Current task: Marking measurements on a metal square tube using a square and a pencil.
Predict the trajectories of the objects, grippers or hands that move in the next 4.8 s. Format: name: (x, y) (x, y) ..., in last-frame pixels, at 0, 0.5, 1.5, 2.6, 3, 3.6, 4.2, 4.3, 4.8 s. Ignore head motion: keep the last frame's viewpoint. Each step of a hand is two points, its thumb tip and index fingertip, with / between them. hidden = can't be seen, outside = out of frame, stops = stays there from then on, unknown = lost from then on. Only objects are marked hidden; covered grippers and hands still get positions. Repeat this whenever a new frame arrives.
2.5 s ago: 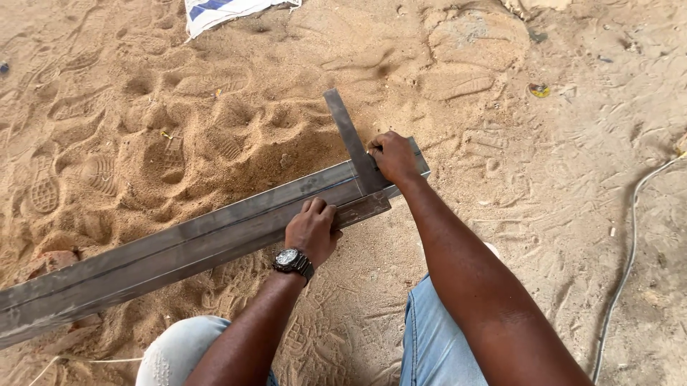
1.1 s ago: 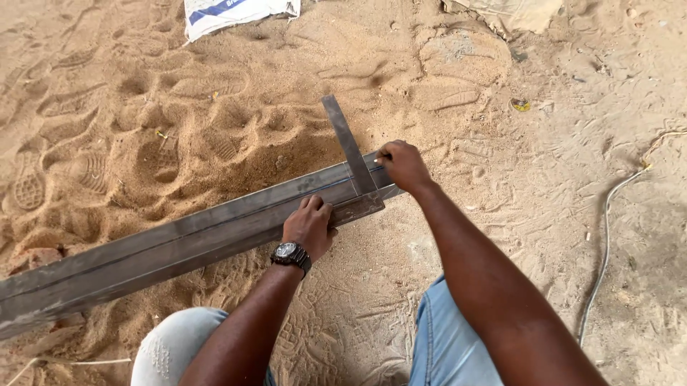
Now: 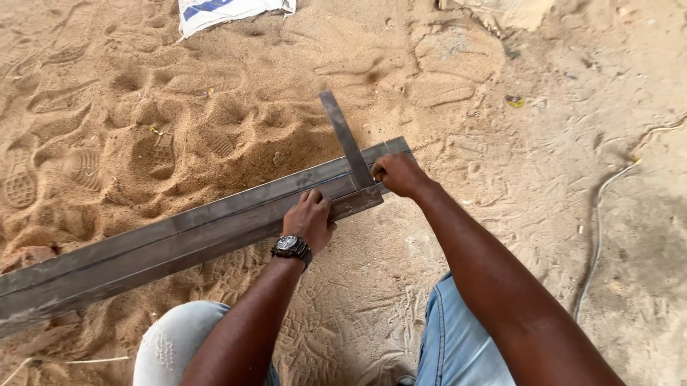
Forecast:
long grey metal square tube: (199, 236) (199, 236) (199, 236) (146, 267) (85, 289) (66, 293) (68, 298) (61, 307) (149, 274)
L-shaped steel try square: (355, 163) (348, 168) (568, 166) hidden hidden hidden hidden hidden (523, 228)
small white chalk pencil: (376, 177) (399, 157) hidden (351, 173) (343, 164) (333, 152) (348, 187) (346, 203) (333, 200)
left hand: (334, 224)/(328, 206) (321, 228)/(313, 210) (302, 207)/(265, 162) (293, 226)/(277, 184) (298, 221)/(290, 181) (287, 221)/(280, 175) (293, 223)/(287, 195) (295, 228)/(291, 209) (288, 243)/(291, 222)
right hand: (380, 175)/(375, 177) (400, 156)/(398, 155) (573, 177)/(573, 193) (336, 236)/(317, 170) (349, 207)/(328, 164) (332, 205)/(311, 159) (327, 204)/(322, 184) (325, 222)/(319, 199) (318, 218)/(309, 196)

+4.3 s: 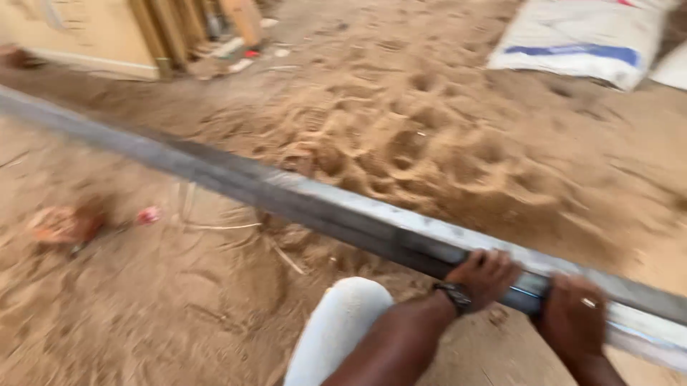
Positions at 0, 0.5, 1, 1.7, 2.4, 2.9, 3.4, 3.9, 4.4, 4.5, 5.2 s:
long grey metal square tube: (306, 204) (367, 224) (411, 232) (451, 238) (425, 226) (449, 243) stops
L-shaped steel try square: hidden outside outside outside outside outside outside (680, 302) (639, 288) (645, 288) (644, 285)
small white chalk pencil: (589, 303) (570, 288) (555, 284) (571, 273) hidden hidden hidden hidden hidden hidden hidden
left hand: (503, 280)/(516, 263) (484, 287)/(501, 272) (451, 269)/(476, 213) (449, 265)/(484, 212) (455, 268)/(486, 203) (529, 258)/(556, 191) (638, 248)/outside (630, 373)/(661, 325) (590, 332)/(611, 305) (595, 329)/(612, 302) (592, 332)/(606, 306)
right hand: (541, 300)/(556, 276) (537, 291)/(545, 264) (526, 279)/(531, 258) (541, 275)/(544, 251) outside outside outside (674, 365)/(660, 362) (640, 335)/(630, 333) (647, 334)/(635, 331) (650, 333)/(641, 327)

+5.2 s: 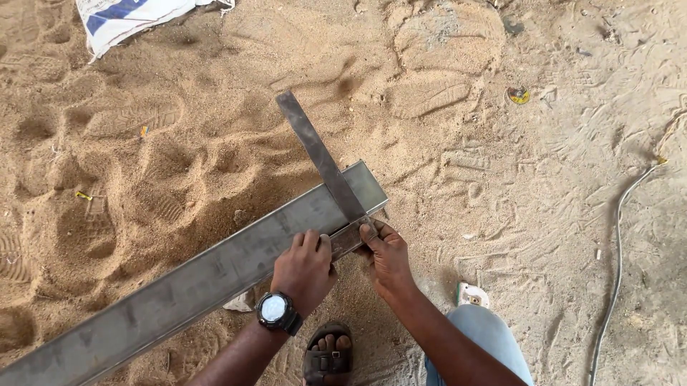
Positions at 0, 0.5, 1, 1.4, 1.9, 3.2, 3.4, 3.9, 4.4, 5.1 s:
L-shaped steel try square: (339, 189) (340, 189) (334, 194) (333, 195) (335, 200) (318, 209) (313, 217) (313, 213) (312, 215) (306, 207)
small white chalk pencil: hidden hidden (386, 200) (343, 170) (337, 170) (398, 226) (396, 223) (401, 215) (386, 206) (317, 181)
left hand: (329, 271)/(322, 241) (330, 273)/(320, 242) (323, 273)/(316, 249) (322, 269)/(317, 249) (323, 273)/(316, 255) (296, 285)/(293, 260) (292, 294)/(290, 263) (300, 291)/(296, 259) (298, 286)/(295, 261) (300, 283)/(293, 260)
right hand: (363, 228)/(362, 221) (363, 226)/(361, 223) (396, 193)/(401, 178) (345, 173)/(342, 166) (337, 172)/(337, 166) (402, 230)/(402, 229) (398, 227)/(398, 225) (401, 219)/(403, 215) (394, 207)/(392, 206) (316, 179)/(316, 180)

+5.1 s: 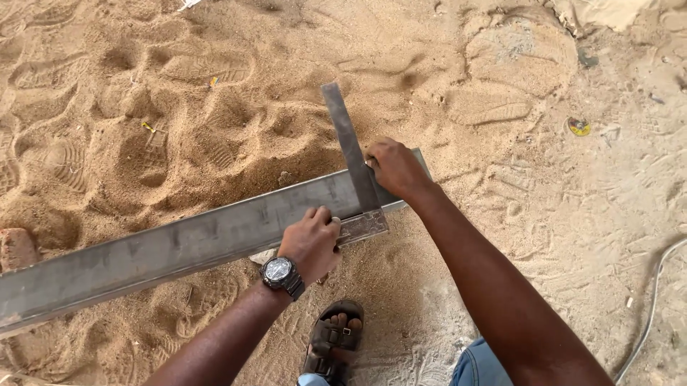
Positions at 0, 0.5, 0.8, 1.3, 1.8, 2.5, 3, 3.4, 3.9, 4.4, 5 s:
L-shaped steel try square: (362, 180) (362, 184) (347, 190) (337, 193) (341, 192) (342, 195) (342, 195) (341, 191) (343, 192) (343, 193) (274, 181)
small white chalk pencil: (369, 162) (403, 224) (411, 244) (401, 233) (400, 229) (397, 231) (383, 185) (352, 172) (354, 186) (402, 247) (448, 242)
left hand: (335, 251)/(332, 230) (334, 252)/(332, 231) (313, 255)/(316, 235) (308, 263)/(311, 235) (308, 261)/(313, 235) (309, 264)/(309, 245) (312, 268)/(309, 247) (310, 264)/(309, 243) (313, 262)/(308, 244) (308, 260)/(310, 243) (260, 256)/(255, 231)
right hand: (369, 160)/(369, 161) (404, 223)/(405, 222) (413, 246)/(413, 246) (402, 237)/(402, 235) (401, 233)/(401, 230) (398, 235)/(399, 233) (388, 187)/(388, 185) (351, 173)/(353, 170) (362, 185)/(362, 189) (402, 254)/(404, 256) (456, 246)/(446, 242)

